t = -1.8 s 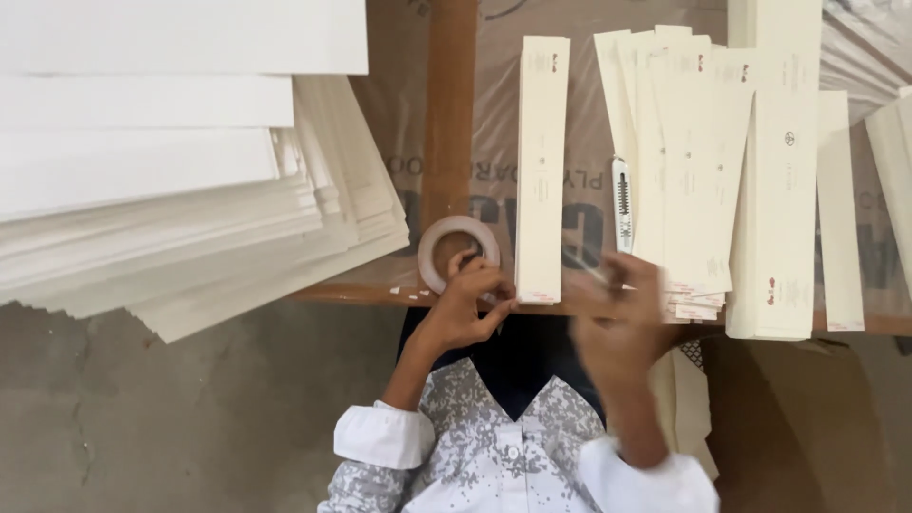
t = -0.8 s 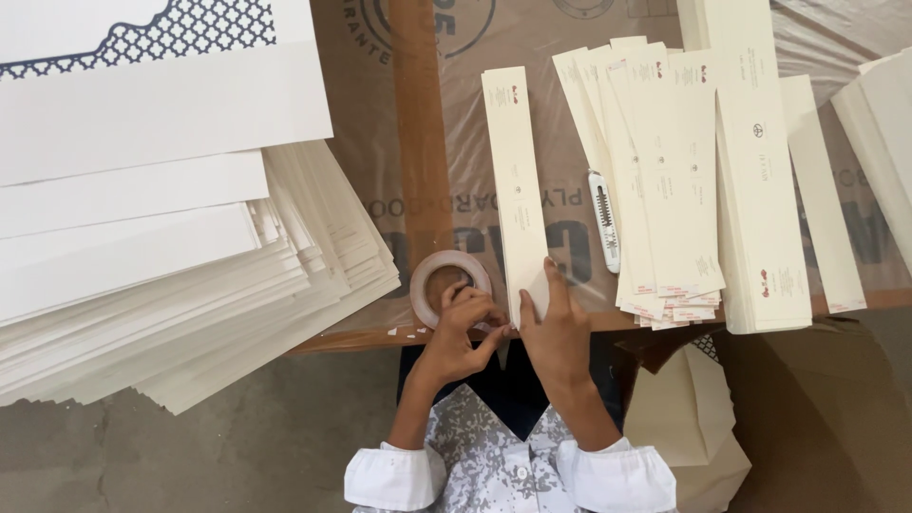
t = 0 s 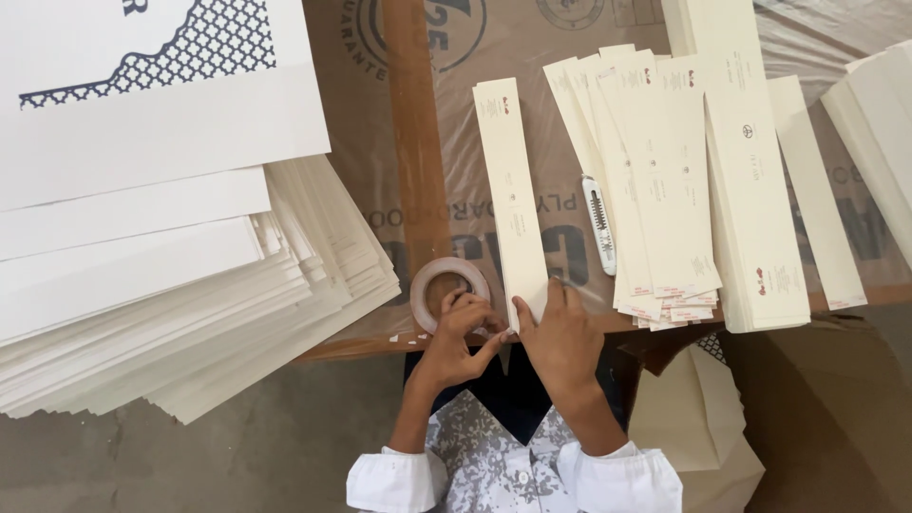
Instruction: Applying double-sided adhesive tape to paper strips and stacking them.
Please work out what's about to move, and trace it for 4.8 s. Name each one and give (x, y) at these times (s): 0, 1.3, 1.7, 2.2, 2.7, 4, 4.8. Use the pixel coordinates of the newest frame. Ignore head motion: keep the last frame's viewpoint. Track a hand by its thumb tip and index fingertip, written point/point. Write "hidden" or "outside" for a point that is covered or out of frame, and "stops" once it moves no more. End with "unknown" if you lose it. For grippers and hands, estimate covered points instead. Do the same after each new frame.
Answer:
roll of double-sided tape: (450, 295) (451, 295) (451, 290) (453, 294) (446, 289) (415, 283) (413, 280)
cream paper strip: (513, 204) (633, 157) (678, 175) stops
left hand: (506, 338)/(500, 330) (504, 336)/(494, 331) (502, 327)/(493, 325) (502, 339)/(494, 327) (501, 347)/(495, 307) (495, 307)/(484, 302) (481, 322)/(472, 312)
right hand: (516, 301)/(554, 283) (636, 282)/(635, 273) (622, 297)/(650, 274) (511, 334)/(516, 326) (502, 349)/(509, 345) (543, 300)/(552, 300) (538, 303)/(546, 304)

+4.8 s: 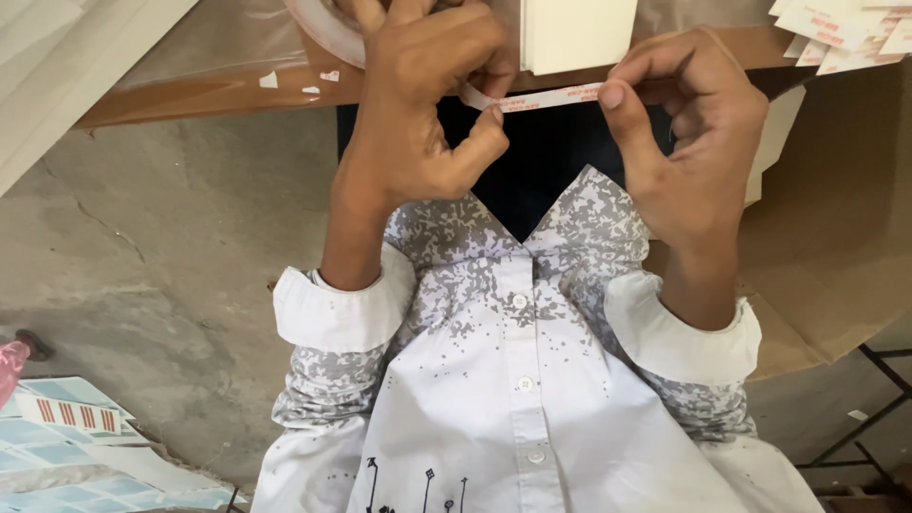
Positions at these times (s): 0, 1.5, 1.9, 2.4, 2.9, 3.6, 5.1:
roll of double-sided tape: (335, 26) (363, 44) (366, 38) outside (395, 22) (407, 32) (408, 35)
cream paper strip: (580, 33) (591, 59) (589, 57) outside outside outside outside
left hand: (484, 120)/(466, 100) (542, 57)/(521, 64) (545, 54)/(526, 59) (518, 89)/(489, 85) (514, 103)/(489, 97) (529, 105)/(499, 102) (529, 120)/(497, 122)
right hand: (605, 79)/(621, 80) (655, 55)/(673, 61) (647, 57)/(665, 53) (619, 100)/(628, 84) (583, 146)/(558, 92) (570, 173)/(541, 97) (555, 166)/(533, 89)

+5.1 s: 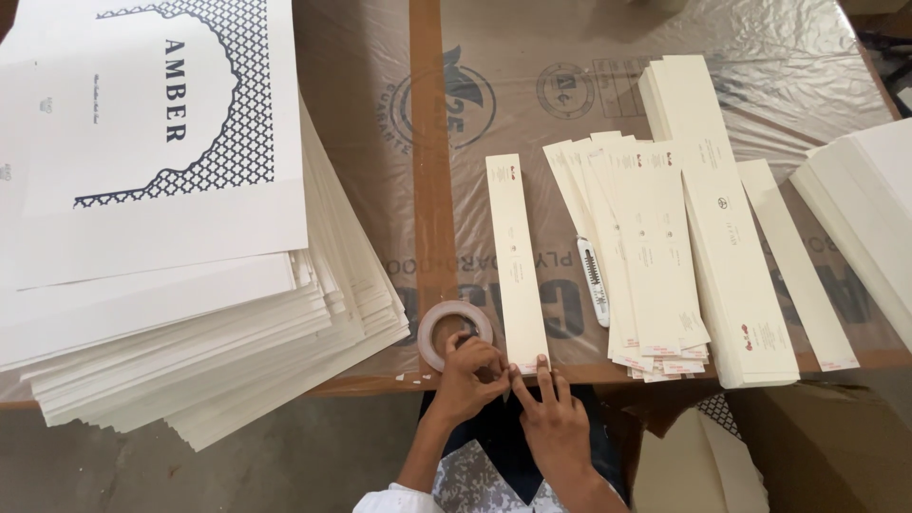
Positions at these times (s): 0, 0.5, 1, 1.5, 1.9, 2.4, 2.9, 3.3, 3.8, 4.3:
cream paper strip: (517, 262) (516, 262) (515, 265) (515, 264) (514, 264) (512, 255) (514, 263) (512, 268) (511, 268) (559, 274)
left hand: (511, 375)/(495, 376) (510, 376)/(491, 378) (508, 375)/(490, 373) (489, 374)/(473, 376) stops
right hand: (532, 409)/(513, 363) (526, 406)/(515, 370) (526, 402)/(514, 367) (516, 384)/(523, 356) (508, 364)/(545, 340) (506, 361)/(546, 334) (509, 360)/(551, 334) (510, 358)/(549, 344) (510, 356)/(548, 350) (589, 346)/(588, 343)

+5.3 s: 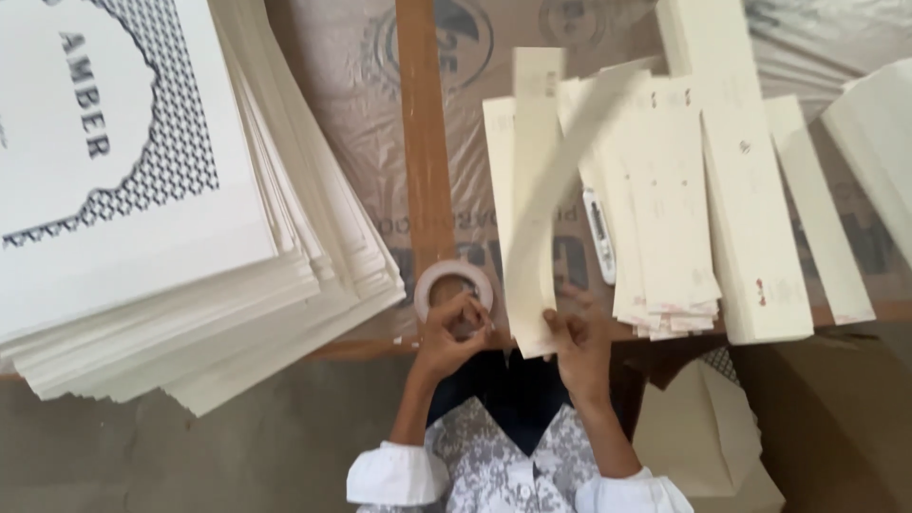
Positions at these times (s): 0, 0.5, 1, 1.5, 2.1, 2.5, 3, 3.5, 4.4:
cream paper strip: (549, 192) (480, 228) (650, 186) stops
cream paper strip: (532, 171) (503, 224) (501, 228) (505, 220) (528, 210) (525, 202) (515, 203) (526, 217) (517, 225)
left hand: (488, 328)/(472, 327) (506, 329)/(492, 326) (501, 326)/(487, 327) (498, 324)/(485, 323) (498, 326)/(483, 327) (498, 325)/(483, 325) (497, 326)/(484, 323) (500, 328)/(485, 326) (492, 331)/(477, 330)
right hand: (551, 310)/(556, 298) (517, 322)/(533, 308) (638, 288)/(659, 284) (545, 324)/(576, 298) (560, 325)/(569, 316) (545, 305)/(576, 290) (499, 291)/(549, 283) (494, 176)/(569, 131) (471, 145)/(510, 90)

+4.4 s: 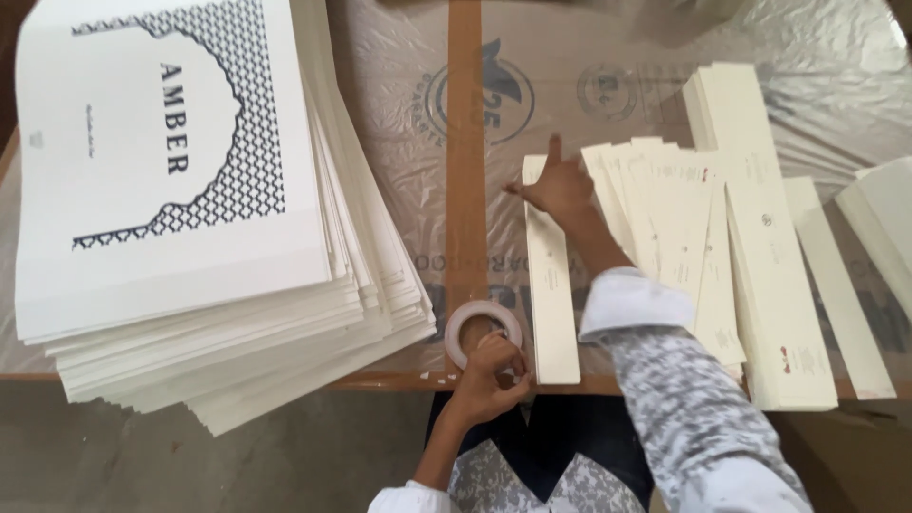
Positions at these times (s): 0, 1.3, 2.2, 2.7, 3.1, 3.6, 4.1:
roll of double-sided tape: (483, 336) (497, 318) (493, 324) (476, 333) stops
cream paper strip: (551, 268) (567, 307) (578, 342) (581, 346) (583, 348) (580, 348) (573, 345)
left hand: (530, 376)/(515, 374) (544, 369)/(535, 353) (548, 362)/(536, 357) (550, 356)/(539, 355) stops
right hand: (511, 188)/(554, 139) (551, 397)/(561, 396) (596, 370)/(604, 375) (596, 356)/(605, 362) (599, 359)/(608, 366) (609, 361)/(630, 382) (580, 365)/(559, 367)

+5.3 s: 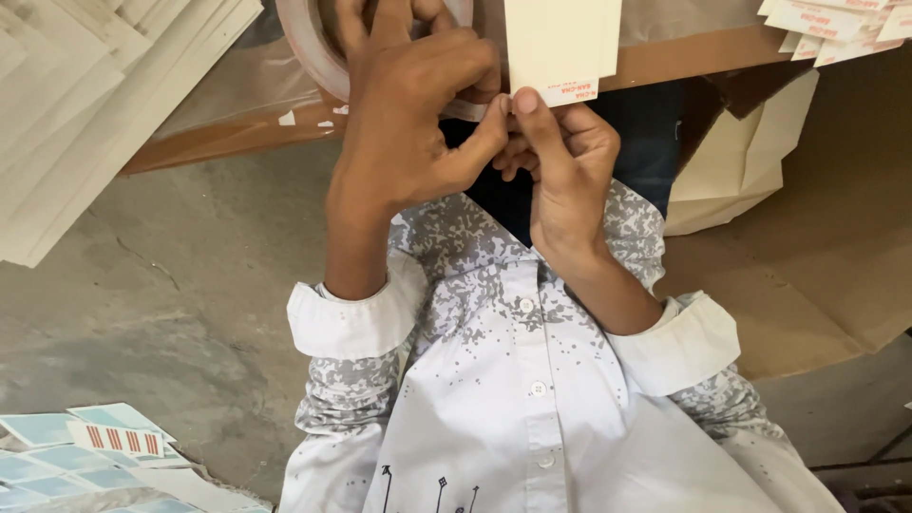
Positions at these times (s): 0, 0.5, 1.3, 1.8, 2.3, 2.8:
roll of double-sided tape: (356, 21) (391, 60) (416, 74) (406, 81) (398, 49) (391, 48)
cream paper strip: (553, 46) outside outside outside outside outside
left hand: (497, 110)/(464, 111) (500, 162)/(484, 148) (486, 172)/(455, 178) (489, 170)/(466, 164) (470, 160)/(477, 126) (470, 160)/(465, 137)
right hand: (533, 100)/(512, 116) (515, 140)/(510, 166) (548, 120)/(535, 143) (768, 71)/(727, 96) (679, 98)/(671, 118) (511, 69)/(611, 26)

